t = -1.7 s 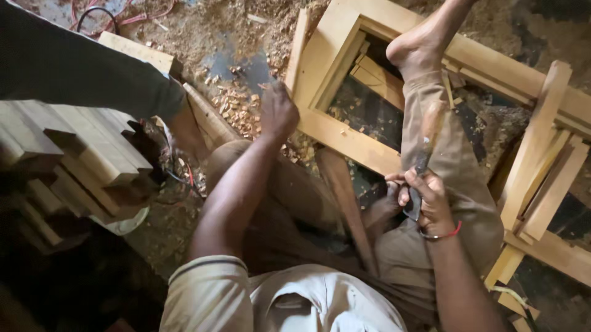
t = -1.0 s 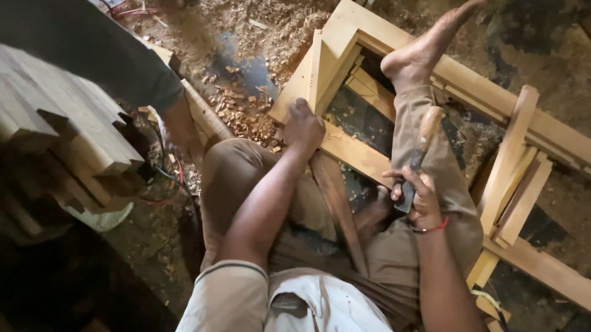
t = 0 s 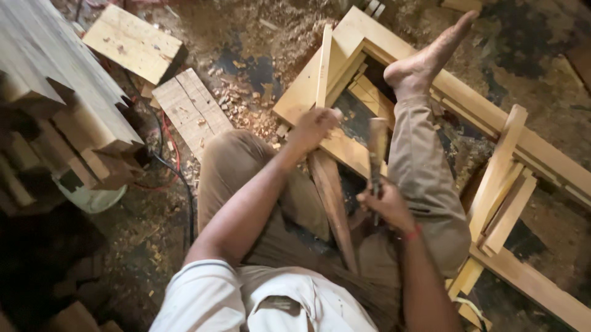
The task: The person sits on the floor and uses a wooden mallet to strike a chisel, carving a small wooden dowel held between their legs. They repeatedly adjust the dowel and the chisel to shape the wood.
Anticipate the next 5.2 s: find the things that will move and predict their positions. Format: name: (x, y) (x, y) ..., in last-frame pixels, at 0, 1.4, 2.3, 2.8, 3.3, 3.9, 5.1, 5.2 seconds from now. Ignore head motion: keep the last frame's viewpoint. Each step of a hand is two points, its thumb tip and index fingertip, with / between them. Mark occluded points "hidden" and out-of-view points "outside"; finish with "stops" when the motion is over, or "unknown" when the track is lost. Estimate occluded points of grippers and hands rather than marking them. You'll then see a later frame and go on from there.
wooden-handled chisel: (376, 166) (309, 111) (306, 109) (302, 120) (373, 91) (381, 119) (395, 121) (389, 118)
tapered dark wooden mallet: (332, 205) (351, 194) (349, 203) (358, 198) (346, 225) (355, 239) (504, 198) (502, 190)
left hand: (337, 118)/(334, 114) (339, 113)/(338, 100) (338, 114)/(337, 95) (331, 125)/(328, 105) (375, 109)/(377, 64) (388, 131)/(394, 98) (399, 134)/(407, 109) (392, 133)/(397, 102)
right hand: (360, 194)/(368, 191) (342, 228)/(365, 194) (336, 247)/(359, 212) (367, 239)/(374, 202) (343, 233)/(364, 221) (337, 220)/(354, 197) (464, 194)/(490, 175) (455, 180)/(487, 156)

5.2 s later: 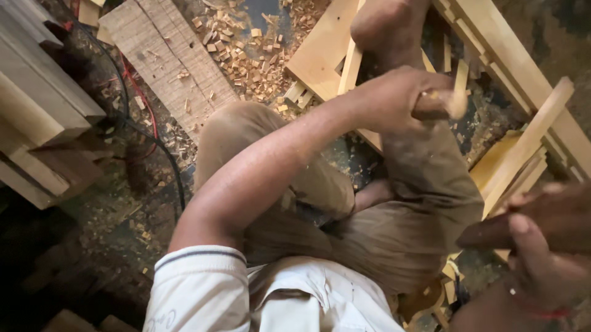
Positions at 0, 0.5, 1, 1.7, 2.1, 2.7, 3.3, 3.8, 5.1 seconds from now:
wooden-handled chisel: (432, 105) (420, 103) (401, 106) (411, 101) (406, 102) (422, 100) (394, 83) (380, 89) (395, 44)
tapered dark wooden mallet: (540, 224) (557, 165) (467, 107) (563, 138) (498, 117) (466, 139) (439, 159) (437, 156) (462, 153)
left hand: (430, 127)/(451, 86) (421, 124)/(429, 99) (417, 125)/(439, 87) (412, 124)/(433, 95) (405, 124)/(428, 90) (424, 120)/(443, 85) (401, 110)/(411, 82) (388, 119)/(396, 92) (418, 80)/(418, 52)
right hand: (500, 214)/(547, 192) (479, 180)/(539, 156) (492, 174)/(535, 148) (480, 170)/(537, 150) (467, 184)/(523, 149) (440, 170)/(463, 145) (413, 175)/(433, 140) (418, 169)/(421, 135) (456, 173)/(455, 137)

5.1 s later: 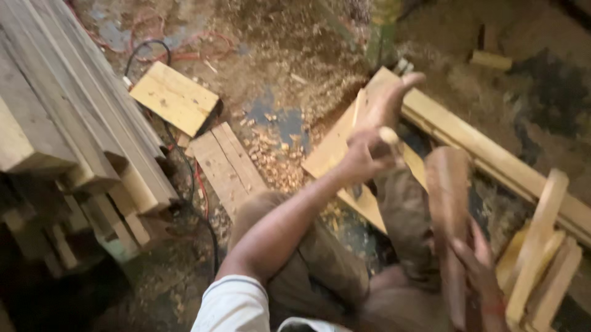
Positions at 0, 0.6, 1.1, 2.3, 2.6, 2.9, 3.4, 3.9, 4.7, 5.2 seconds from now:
wooden-handled chisel: (381, 144) (386, 167) (391, 176) (387, 166) (383, 165) (378, 161) (377, 162) (376, 169) (361, 143) (373, 149)
tapered dark wooden mallet: (450, 217) (520, 188) (491, 157) (428, 174) (426, 218) (374, 265) (360, 257) stops
left hand: (403, 165)/(399, 148) (409, 185)/(405, 172) (404, 194)/(405, 179) (394, 189)/(403, 171) (395, 184)/(395, 172) (391, 181)/(388, 170) (391, 188)/(385, 173) (387, 192)/(385, 177) (380, 160)/(378, 141) (389, 162)/(388, 139)
right hand: (465, 244)/(461, 215) (471, 240)/(494, 228) (466, 226)/(496, 190) (451, 227)/(485, 189) (423, 261)/(445, 224) (392, 298)/(387, 265) (379, 291)/(380, 261) (357, 201)/(365, 192) (350, 203)/(358, 187) (352, 205)/(361, 184)

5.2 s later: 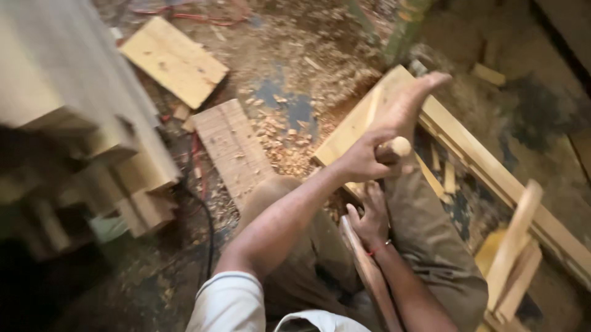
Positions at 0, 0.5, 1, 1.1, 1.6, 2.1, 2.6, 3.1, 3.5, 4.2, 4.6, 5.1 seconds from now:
wooden-handled chisel: (390, 150) (416, 177) (416, 180) (416, 174) (415, 183) (404, 187) (372, 166) (411, 183) (415, 186) (409, 177) (398, 187) (402, 170)
tapered dark wooden mallet: (368, 269) (368, 269) (368, 269) (368, 269) (368, 269) (368, 269) (368, 269) (368, 269) (368, 269) (510, 260) (438, 183) (466, 167)
left hand: (407, 165)/(407, 142) (432, 201)/(425, 183) (429, 201)/(424, 185) (429, 193)/(428, 176) (425, 202)/(418, 189) (418, 206)/(427, 172) (413, 204)/(417, 188) (426, 201)/(421, 187) (423, 203)/(430, 184) (420, 194)/(427, 169) (416, 199)/(427, 168) (409, 188)/(421, 166)
right hand: (350, 201)/(362, 182) (373, 224)/(375, 217) (381, 220)/(382, 217) (388, 218)/(388, 214) (429, 165)/(428, 161) (377, 151)/(379, 160) (370, 154)/(376, 141) (435, 228)/(423, 218) (381, 270)/(389, 243) outside/(501, 292) (463, 239)/(491, 198) (468, 234)/(490, 217)

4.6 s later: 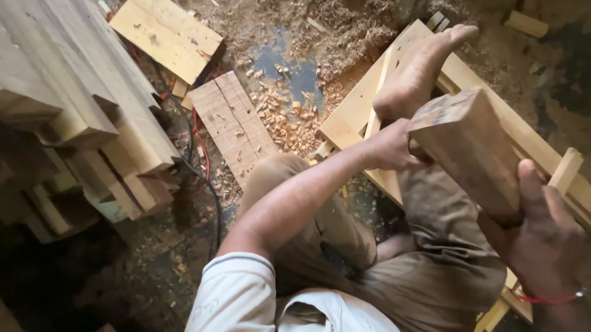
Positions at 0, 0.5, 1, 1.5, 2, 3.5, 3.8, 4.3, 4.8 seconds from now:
wooden-handled chisel: (414, 148) (419, 126) (415, 134) (421, 134) (428, 143) (434, 138) (432, 139) (429, 140) (423, 133)
tapered dark wooden mallet: (471, 157) (507, 132) (536, 157) (470, 172) (472, 172) (473, 168) (499, 155) (496, 130) (491, 142)
left hand: (434, 161)/(450, 124) (426, 147)/(442, 121) (417, 154)/(432, 125) (434, 154)/(434, 139) (439, 161)/(435, 142) (439, 155)/(447, 127) (440, 155)/(447, 122) (433, 158)/(450, 134) (428, 157)/(443, 130)
right hand: (486, 204)/(528, 160) (493, 198)/(522, 179) (481, 198)/(542, 168) (449, 211)/(453, 196) (451, 212)/(461, 190) (452, 207)/(465, 185) (461, 210)/(499, 179) (496, 199)/(550, 168) (486, 206)/(549, 165)

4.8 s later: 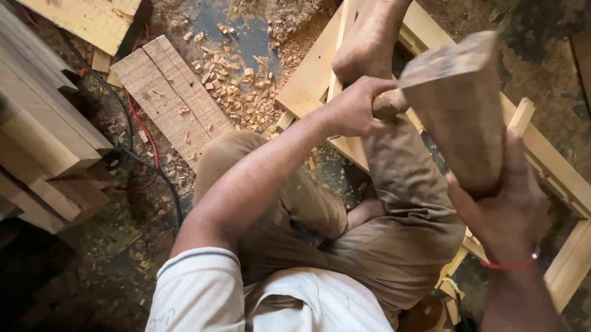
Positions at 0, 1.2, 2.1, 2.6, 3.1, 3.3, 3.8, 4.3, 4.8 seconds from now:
wooden-handled chisel: (388, 103) (374, 116) (370, 163) (405, 170) (410, 194) (409, 197) (397, 188) (386, 175) (390, 169)
tapered dark wooden mallet: (462, 115) (451, 119) (343, 231) stops
thin pale wooden strip: (339, 52) (339, 52) (339, 52) (346, 23) (362, 40) (352, 36) (346, 42) (341, 34) (338, 24)
left hand: (394, 129)/(409, 99) (384, 134)/(394, 114) (405, 119)/(400, 112) (337, 74)/(328, 64) (333, 80)/(327, 73) (336, 80)/(323, 81) (334, 82)/(314, 81) (338, 99)/(311, 92) (336, 88)/(308, 88)
right hand: (452, 178)/(515, 133) (443, 179)/(488, 143) (363, 196)/(361, 171) (392, 182)/(382, 164) (392, 210)/(384, 188) (391, 212)/(382, 189) (382, 201)/(373, 180) (373, 194)/(363, 174) (377, 189)/(365, 169)

